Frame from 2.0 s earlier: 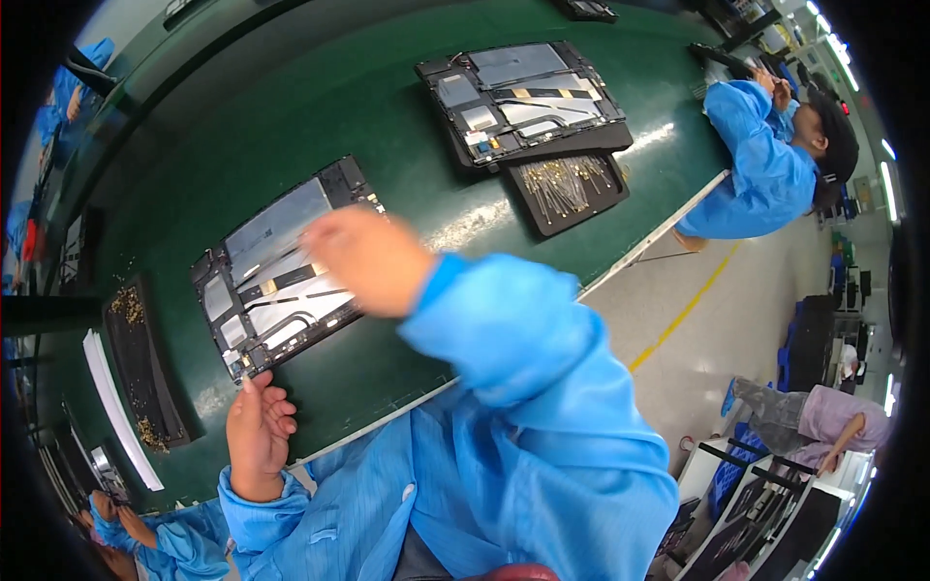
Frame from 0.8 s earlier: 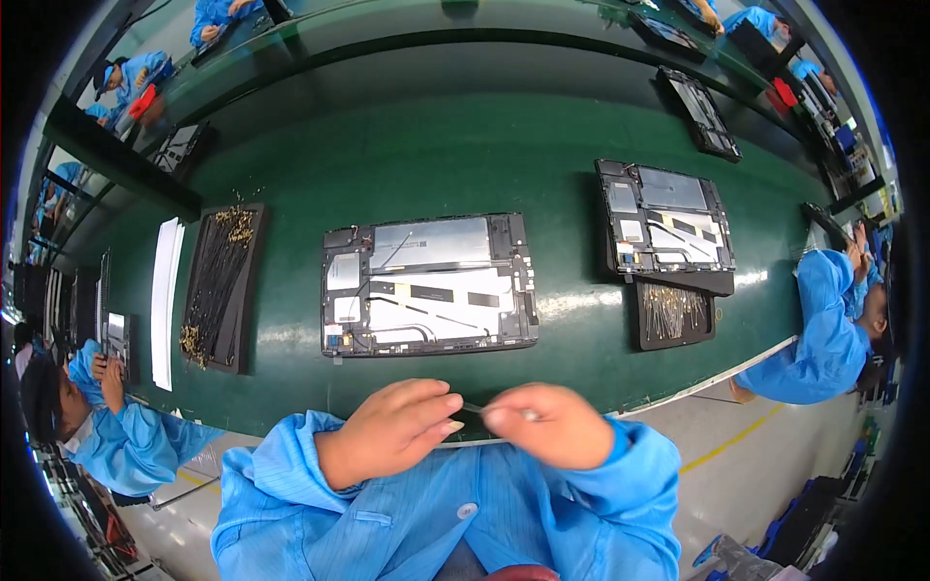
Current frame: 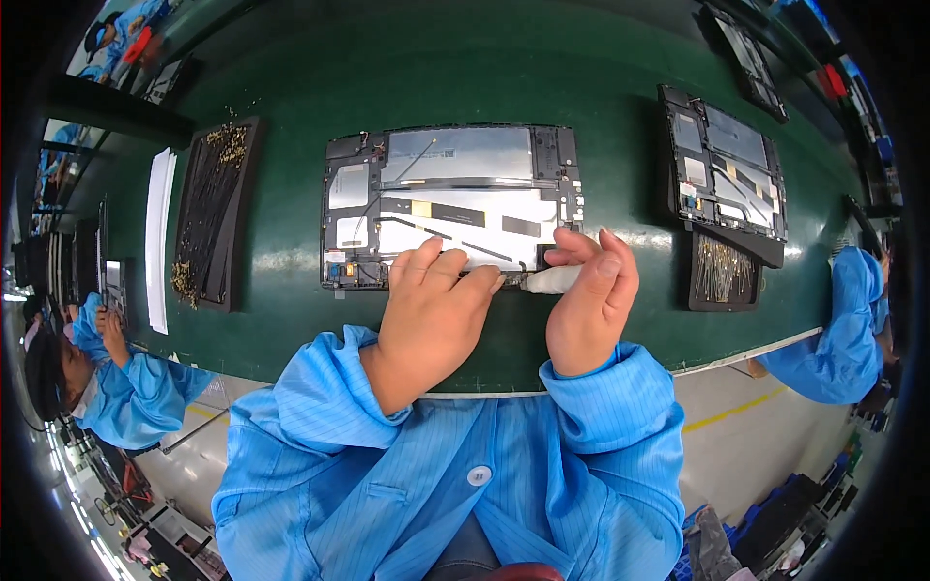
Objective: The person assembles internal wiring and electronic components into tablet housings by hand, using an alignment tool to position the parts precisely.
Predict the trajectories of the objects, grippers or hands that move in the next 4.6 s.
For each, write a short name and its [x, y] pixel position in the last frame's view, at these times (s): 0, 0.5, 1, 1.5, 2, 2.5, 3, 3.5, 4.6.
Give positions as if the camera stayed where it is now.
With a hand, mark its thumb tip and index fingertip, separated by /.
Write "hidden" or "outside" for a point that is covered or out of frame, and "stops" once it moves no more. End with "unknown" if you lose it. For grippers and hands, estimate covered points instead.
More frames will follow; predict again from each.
open tablet housing: [450, 206] [450, 206] [450, 206] [450, 206] [462, 207] [423, 162] [173, 86] stops
open tablet housing on foam pad: [724, 171] [724, 171] [724, 171] [724, 171] [724, 171] [724, 171] [724, 171] [724, 171] [445, 209]
white pointed alignment tool: [549, 280] [539, 272] [543, 276] hidden hidden hidden [390, 95] hidden [490, 379]
left hand: [485, 292]/[490, 275] [485, 289]/[490, 272] [482, 294]/[489, 277] [457, 278]/[464, 263] [320, 212]/[318, 208] [288, 200]/[290, 188] [323, 195]/[324, 193] [360, 161]/[369, 163] [348, 221]/[371, 215]
right hand: [595, 264]/[598, 229] [575, 261]/[584, 233] [581, 263]/[588, 236] [458, 263]/[473, 258] [591, 245]/[597, 228] [513, 231]/[505, 263] [351, 23]/[390, 25] [508, 278]/[498, 261] [478, 395]/[472, 385]

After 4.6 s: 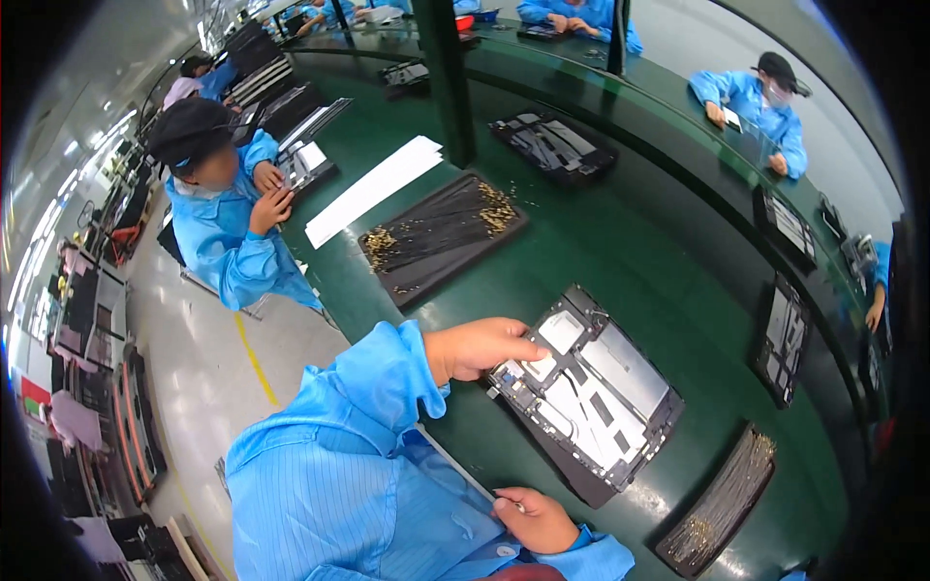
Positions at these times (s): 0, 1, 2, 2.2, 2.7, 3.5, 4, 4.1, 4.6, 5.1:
white pointed alignment tool: [511, 504] [512, 480] [531, 485] [525, 488] [570, 425] hidden hidden hidden [563, 415] [560, 415]
thin black antenna cable: hidden hidden [518, 427] [464, 365] [463, 359] hidden hidden hidden hidden [463, 353]
left hand: [546, 353]/[552, 359] [458, 237]/[451, 240] [498, 416]/[513, 405] [511, 436]/[525, 428] [513, 414]/[526, 406] [509, 407]/[526, 400] [505, 386]/[517, 378] [501, 388]/[511, 383] unknown
right hand: [498, 507]/[494, 498] [510, 439]/[507, 433] [540, 438]/[526, 438] [538, 446]/[529, 438] [600, 421]/[620, 403] [511, 398]/[514, 390] [558, 377]/[559, 371] [561, 380]/[564, 369] [589, 406]/[596, 394] [584, 409]/[594, 396]

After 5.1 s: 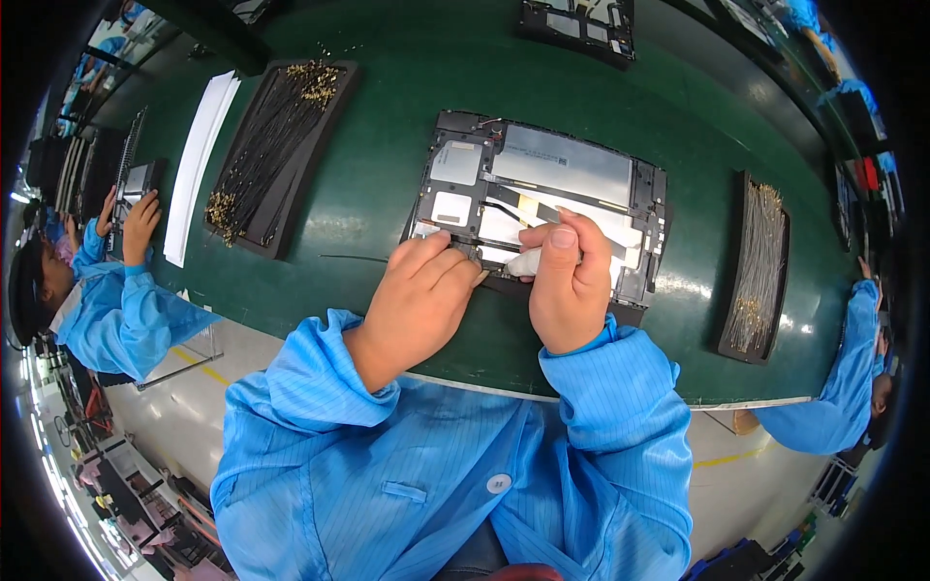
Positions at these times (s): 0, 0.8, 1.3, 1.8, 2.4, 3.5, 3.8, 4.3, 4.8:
white pointed alignment tool: [525, 263] [531, 251] [534, 256] hidden hidden [695, 428] [676, 421] [618, 402] [628, 298]
thin black antenna cable: [369, 259] [421, 264] [451, 281] [445, 269] [532, 171] stops
thin gray antenna cable: hidden hidden hidden hidden [746, 331] [730, 363] [727, 361] [582, 362] [575, 290]
left hand: [472, 285]/[477, 270] [401, 259]/[416, 270] [458, 313]/[461, 301] [434, 281]/[440, 286] [492, 326]/[495, 315] unknown
right hand: [549, 239]/[553, 215] [572, 204]/[562, 191] [559, 187]/[547, 176] [439, 222]/[444, 219] [750, 346]/[754, 347] [731, 381]/[714, 375] [720, 384]/[715, 380] [610, 361]/[598, 356] [663, 295]/[668, 269]

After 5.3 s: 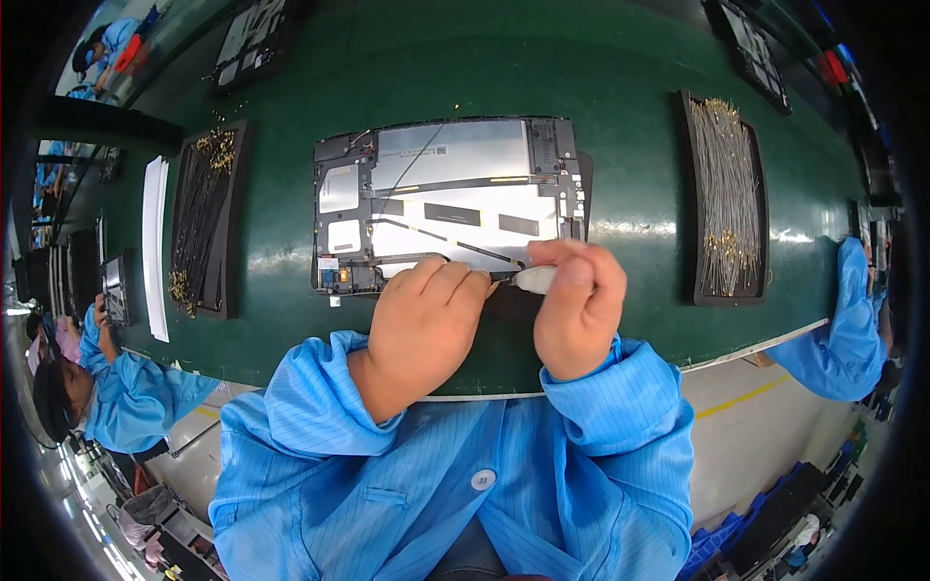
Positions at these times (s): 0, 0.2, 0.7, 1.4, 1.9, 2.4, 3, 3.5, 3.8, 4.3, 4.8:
open tablet housing on foam pad: [449, 206] [449, 206] [473, 207] [407, 13] outside [217, 58] stops
open tablet housing on foam pad: [254, 42] [254, 42] [254, 42] [227, 53] [206, 45] [432, 265] [454, 210] stops
white pointed alignment tool: [535, 279] [560, 297] [606, 331] [486, 161] [460, 93] [667, 260] [437, 377] [454, 315] [463, 374] [467, 333] [420, 294]
thin black antenna cable: hidden hidden hidden hidden hidden hidden [191, 201] [363, 300] [392, 316] [295, 321] [295, 323]
left hand: [476, 300]/[483, 280] [466, 311]/[473, 290] [323, 183]/[339, 193] [195, 95]/[211, 91] [146, 85]/[162, 74] [304, 262]/[327, 262] [187, 214]/[193, 221] [336, 312]/[325, 304] [367, 330]/[358, 311] [394, 310]/[393, 293] [389, 319]/[394, 295]
right hand: [572, 267]/[578, 241] [480, 284]/[491, 270] [584, 265]/[574, 281] [477, 86]/[502, 98] [446, 21]/[475, 27] [713, 205]/[702, 201] [405, 379]/[405, 360] [413, 311]/[417, 287] [425, 317]/[424, 318] [463, 258]/[459, 241] [443, 285]/[452, 239]

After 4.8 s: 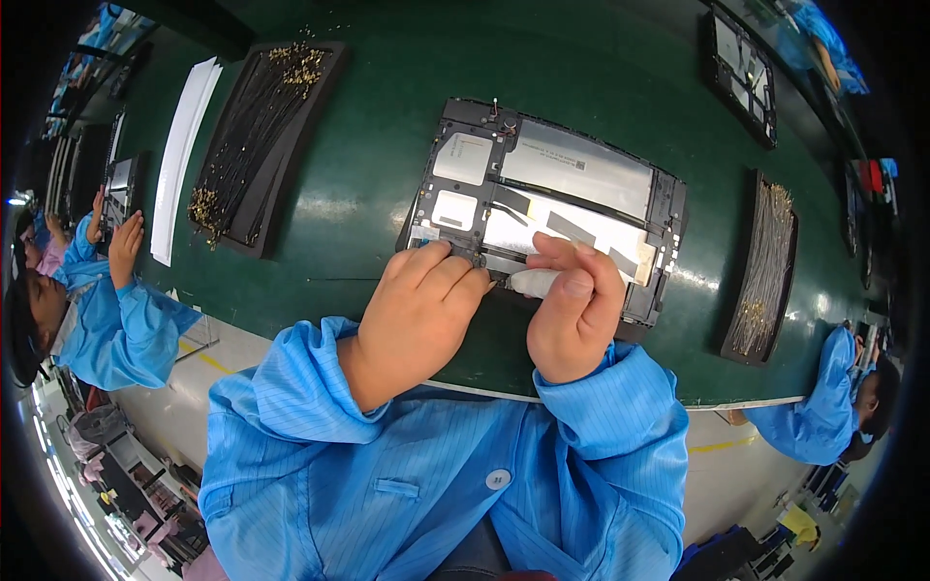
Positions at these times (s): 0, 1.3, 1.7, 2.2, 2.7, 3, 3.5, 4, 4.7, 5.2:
white pointed alignment tool: [533, 283] [548, 252] [539, 260] hidden hidden hidden [611, 365] [651, 356] [630, 312] [626, 331]
thin black antenna cable: [363, 279] [351, 230] [460, 278] [455, 263] [512, 155] stops
thin gray antenna cable: hidden hidden hidden hidden [746, 298] [770, 346] [580, 329] [318, 263] [580, 296] [570, 291]
left hand: [467, 298]/[482, 275] [376, 230]/[392, 234] [469, 296]/[479, 302] [432, 266]/[443, 283] [403, 248]/[439, 277] [425, 261]/[451, 280] [539, 325]/[557, 299] [464, 257]/[466, 241] [557, 305]/[565, 290] [546, 310]/[562, 293]
right hand: [563, 281]/[576, 241] [599, 207]/[581, 188] [576, 200]/[561, 180] [460, 210]/[459, 212] [748, 312]/[750, 312] [772, 366]/[761, 362] [605, 375]/[585, 362] [701, 314]/[683, 297] [666, 320]/[673, 286] [622, 298]/[624, 289]

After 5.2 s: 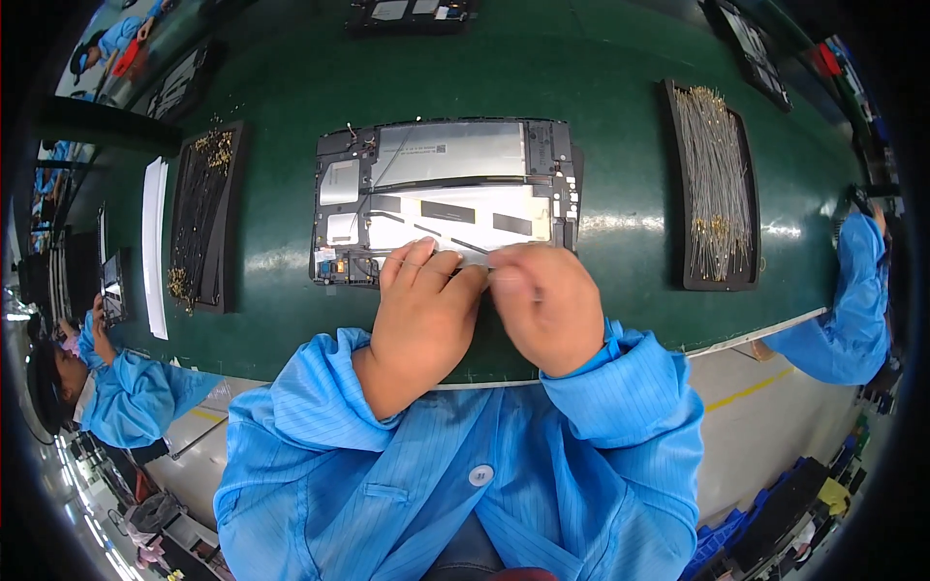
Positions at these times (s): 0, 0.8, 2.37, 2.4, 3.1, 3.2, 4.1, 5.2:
open tablet housing on foam pad: [446, 202] [463, 224] [218, 68] [218, 68] [218, 68] [218, 68] [218, 68] hidden
open tablet housing on foam pad: [411, 15] [411, 15] outside outside [418, 186] stops
white pointed alignment tool: [535, 293] [594, 338] hidden hidden hidden hidden [460, 348] [442, 241]
thin black antenna cable: hidden hidden hidden hidden [208, 200] [206, 195] [407, 314] [315, 292]
left hand: [468, 295]/[477, 274] [300, 218]/[320, 220] [364, 22]/[378, 36] [362, 32]/[380, 48] [207, 207]/[211, 212] [206, 205]/[205, 206] [382, 325]/[379, 302] [417, 270]/[413, 252]
right hand: [514, 261]/[522, 252] [569, 266]/[557, 298] [435, 267]/[436, 253] [435, 268]/[435, 255] [385, 322]/[389, 311] [380, 310]/[386, 297] [425, 302]/[424, 311] [476, 215]/[473, 177]

